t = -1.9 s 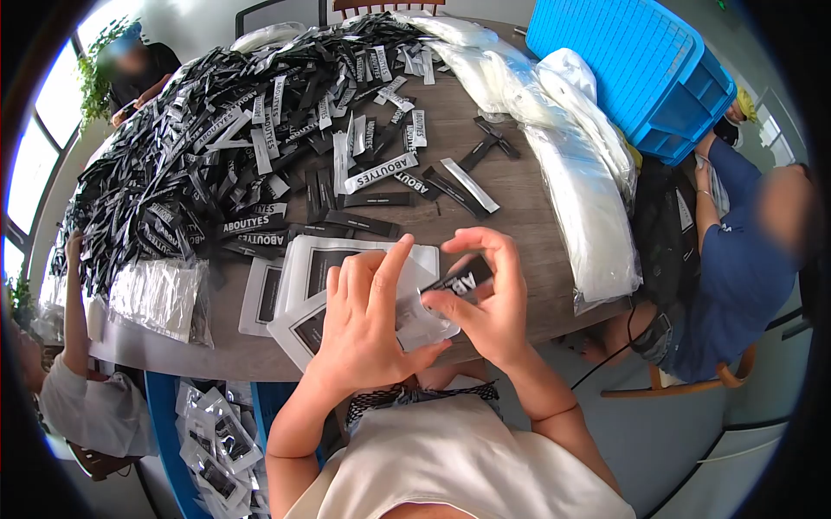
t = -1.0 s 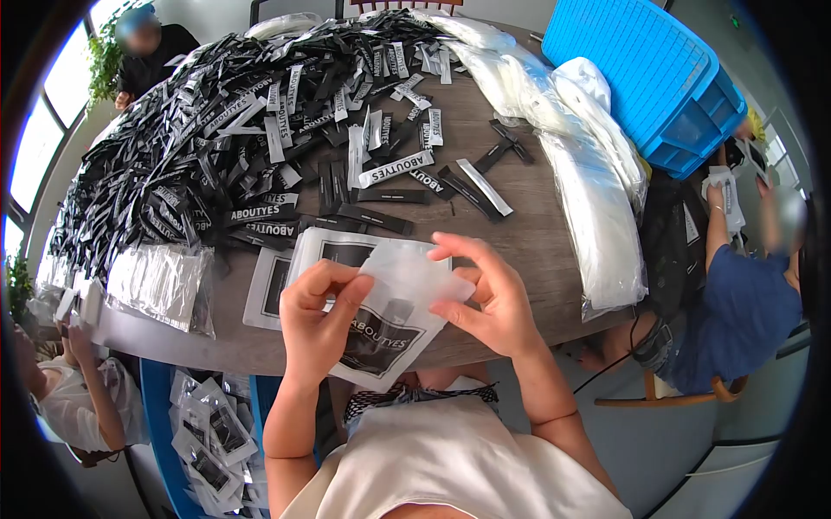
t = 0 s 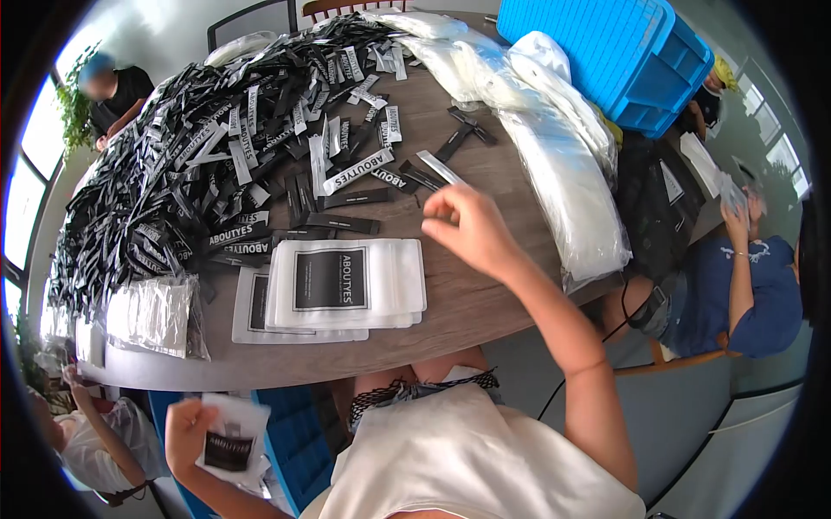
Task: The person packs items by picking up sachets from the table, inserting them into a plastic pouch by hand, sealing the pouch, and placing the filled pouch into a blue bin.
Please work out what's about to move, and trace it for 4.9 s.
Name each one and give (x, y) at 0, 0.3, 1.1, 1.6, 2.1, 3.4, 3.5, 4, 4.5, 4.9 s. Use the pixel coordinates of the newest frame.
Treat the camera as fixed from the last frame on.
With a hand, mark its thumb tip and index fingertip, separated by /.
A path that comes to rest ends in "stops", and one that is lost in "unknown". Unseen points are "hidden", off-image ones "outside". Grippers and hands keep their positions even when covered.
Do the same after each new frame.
frosted pouch with black label: (230, 439) (248, 493) stops
frosted pouch with black label: (345, 279) (345, 279) (345, 279) (334, 282) (333, 279) (322, 316) (334, 302) (322, 309) (312, 309) (330, 335)
pair of black and white sachets: (438, 175) (428, 170) (464, 223) (453, 238) (422, 286) (434, 295) (439, 275) (412, 300) (339, 284) hidden
left hand: (211, 411)/(207, 423) (215, 414)/(211, 408) (410, 280)/(383, 254) (386, 275)/(377, 288) (394, 284)/(369, 298) (394, 336)/(368, 249) (384, 333)/(349, 241) (383, 334)/(328, 243) (381, 323)/(324, 235) (325, 294)/(322, 289)
right hand: (427, 226)/(434, 213) (433, 178)/(435, 166) (433, 212)/(442, 202) (433, 214)/(441, 231) (398, 296)/(395, 238) (410, 291)/(410, 291) (445, 252)/(431, 251) (432, 304)/(447, 281) (368, 292)/(368, 265) (377, 322)/(354, 309)

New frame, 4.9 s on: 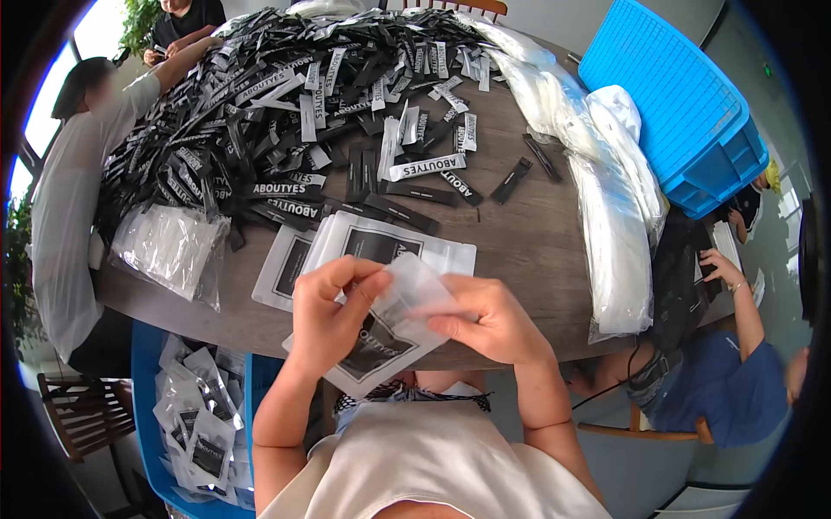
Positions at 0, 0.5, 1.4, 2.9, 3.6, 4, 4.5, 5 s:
frosted pouch with black label: (383, 327) (390, 322) (278, 409) (204, 424) hidden hidden hidden hidden
frosted pouch with black label: (387, 252) (387, 252) (387, 252) (387, 252) (403, 278) (420, 275) (394, 246) (413, 238)
pair of black and white sachets: hidden hidden hidden (413, 162) (508, 225) (469, 230) (467, 226) (498, 218)
left hand: (386, 283)/(382, 276) (376, 273)/(377, 270) (304, 338)/(312, 332) (437, 330)/(433, 284) (480, 277)/(475, 238) (441, 240)/(442, 248) (444, 235)/(428, 249) (459, 274)/(472, 177)
right hand: (432, 326)/(414, 307) (441, 304)/(447, 290) (436, 340)/(448, 329) (427, 174)/(416, 163) (501, 211)/(493, 220) (453, 240)/(473, 227) (455, 234)/(468, 227) (477, 213)/(488, 227)

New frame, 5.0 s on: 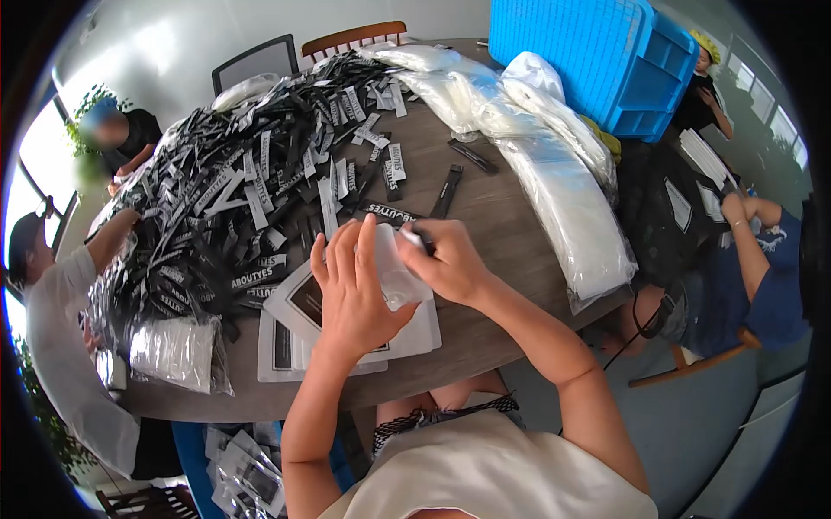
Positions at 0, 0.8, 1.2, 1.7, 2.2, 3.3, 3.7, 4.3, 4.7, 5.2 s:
frosted pouch with black label: (340, 288) (351, 294) (370, 298) (378, 295) (406, 316) (250, 481) stops
frosted pouch with black label: (390, 331) (390, 331) (390, 331) (390, 331) (390, 331) (390, 331) (390, 331) (390, 331) (354, 327) (364, 329)
pair of black and white sachets: (418, 240) (405, 238) (367, 268) (365, 296) hidden hidden hidden hidden hidden hidden
pair of black and white sachets: hidden hidden hidden hidden hidden (344, 193) (350, 209) (455, 232) (429, 243) (402, 283)
left hand: (410, 300)/(372, 218) (407, 300)/(362, 223) (396, 278)/(345, 218) (334, 246)/(343, 252) (384, 278)/(383, 269) (217, 447)/(214, 442) (327, 369)/(326, 355) (442, 321)/(405, 292) (404, 317)/(390, 318) (392, 293)/(392, 302)
right hand: (395, 244)/(413, 251) (404, 235)/(417, 216) (394, 269)/(380, 242) (395, 261)/(391, 254) (395, 277)/(391, 275) (359, 198)/(352, 189) (361, 219)/(352, 213) (426, 208)/(439, 227) (402, 241)/(428, 257) (384, 311)/(388, 280)

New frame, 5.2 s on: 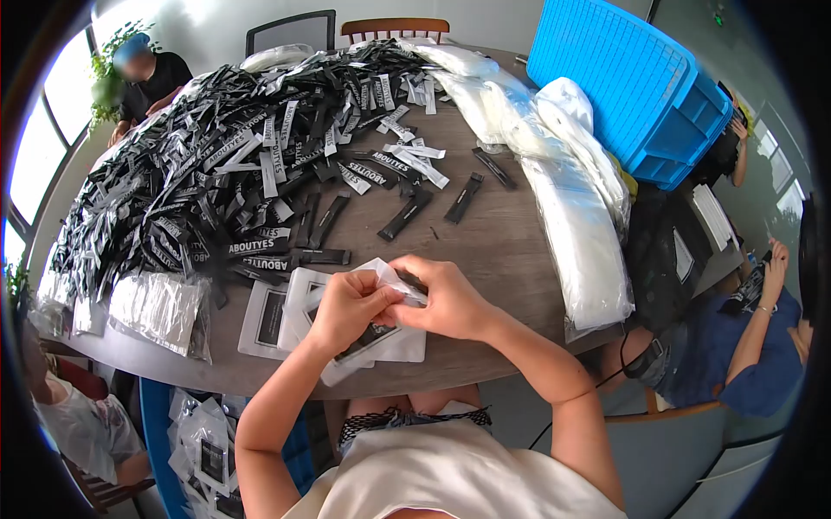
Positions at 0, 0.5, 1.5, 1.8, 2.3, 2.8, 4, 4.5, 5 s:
frosted pouch with black label: (360, 320) (360, 272) (354, 294) (345, 287) (371, 291) (387, 311) (211, 473) stops
pair of black and white sachets: (412, 282) (431, 269) (447, 244) (384, 273) (376, 281) (388, 302) hidden hidden hidden
pair of black and white sachets: hidden hidden hidden hidden hidden hidden (412, 191) (397, 215) (452, 255)
left hand: (398, 289)/(395, 299) (394, 302)/(375, 301) (420, 312)/(395, 220) (417, 296)/(367, 208) (352, 259)/(355, 255) (373, 279)/(366, 282) (186, 427)/(181, 430) (274, 356)/(275, 351) (431, 336)/(398, 299)
right hand: (389, 307)/(397, 276) (417, 277)/(433, 263) (427, 242)/(454, 209) (392, 288)/(394, 256) (414, 275)/(404, 253) (416, 272)/(413, 270) (440, 179)/(443, 177) (416, 209)/(395, 196) (424, 238)/(434, 247)

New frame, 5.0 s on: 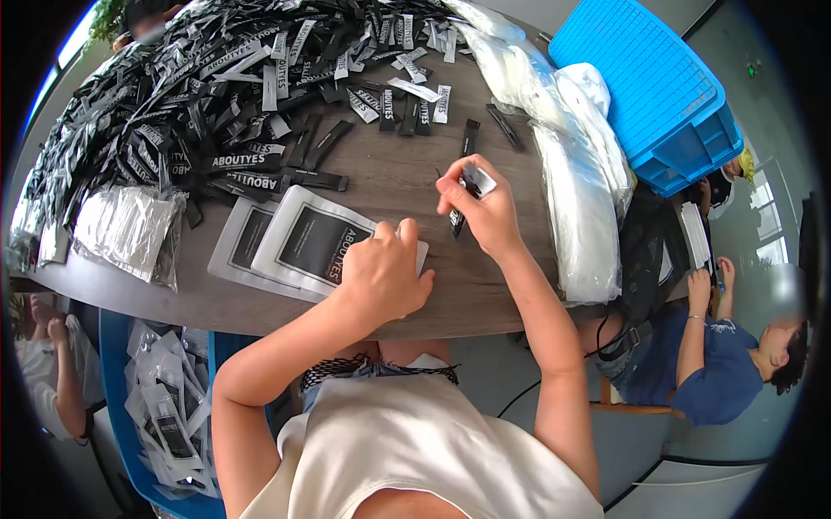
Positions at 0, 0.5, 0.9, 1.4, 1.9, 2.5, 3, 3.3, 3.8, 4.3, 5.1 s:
frosted pouch with black label: (335, 250) (336, 246) (325, 240) (333, 232) (369, 235) (404, 168) (373, 206) (361, 199) (373, 226) (374, 239) (267, 341)
pair of black and white sachets: (469, 197) (459, 204) (435, 223) (441, 223) (444, 216) (459, 200) (533, 200) (490, 205) (462, 182) (384, 230) hidden
left hand: (426, 280)/(397, 236) (387, 249)/(382, 259) (403, 230)/(395, 235) (410, 229)/(398, 239) (400, 233)/(391, 247) (399, 242)/(390, 246) (409, 250)/(418, 135) (401, 238)/(395, 124) (423, 255)/(419, 148) (374, 195)/(372, 191) (374, 245)/(361, 238)
right hand: (443, 174)/(449, 186) (426, 201)/(448, 227) (403, 247)/(399, 233) (415, 226)/(419, 207) (426, 218)/(442, 205) (442, 194)/(458, 193) (534, 184)/(536, 182) (475, 218)/(486, 206) (452, 186)/(487, 152) (426, 237)/(409, 216) (419, 223)/(417, 215)

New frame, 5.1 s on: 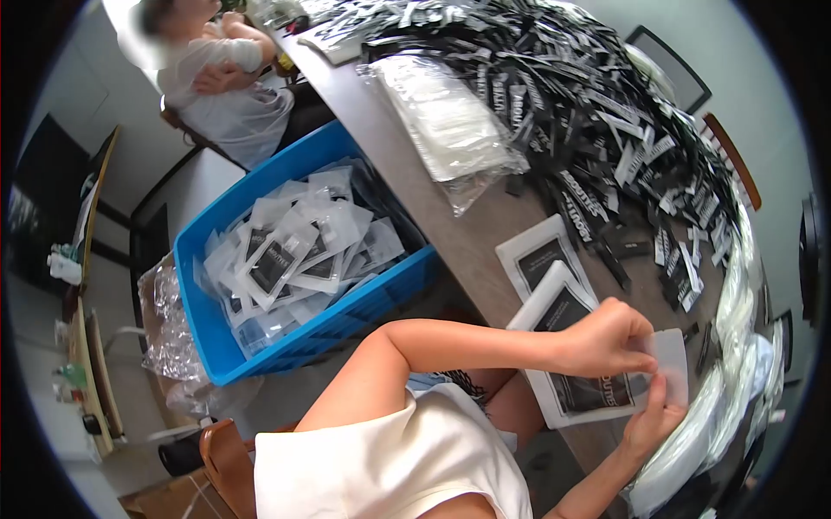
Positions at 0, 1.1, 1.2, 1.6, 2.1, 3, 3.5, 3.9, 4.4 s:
frosted pouch with black label: (605, 379) (359, 284) (359, 284) (359, 284) (359, 284) hidden hidden hidden hidden
frosted pouch with black label: (556, 309) (556, 309) (556, 309) (556, 309) (550, 324) (537, 314) (583, 302) (597, 309) (598, 302)
pair of black and white sachets: hidden (688, 345) (684, 343) (709, 271) (705, 323) (657, 440) (649, 423) (642, 409) (641, 395)
two black sachets: (694, 300) (694, 300) (694, 300) (694, 300) (660, 374) (648, 380) stops
left hand: (645, 369)/(638, 355) (332, 207)/(323, 210) (350, 199)/(345, 200) (578, 331)/(583, 326) (616, 400)/(628, 348) (539, 415)/(573, 389) (600, 381)/(599, 371) (629, 396)/(618, 390) (617, 370)/(608, 384)
right hand: (658, 376)/(658, 369) (683, 339)/(688, 347) (681, 341)/(685, 346) (707, 277)/(711, 269) (696, 314)/(691, 325) (662, 412)/(648, 433) (618, 400)/(630, 396) (642, 400)/(634, 393) (632, 383)/(651, 393)

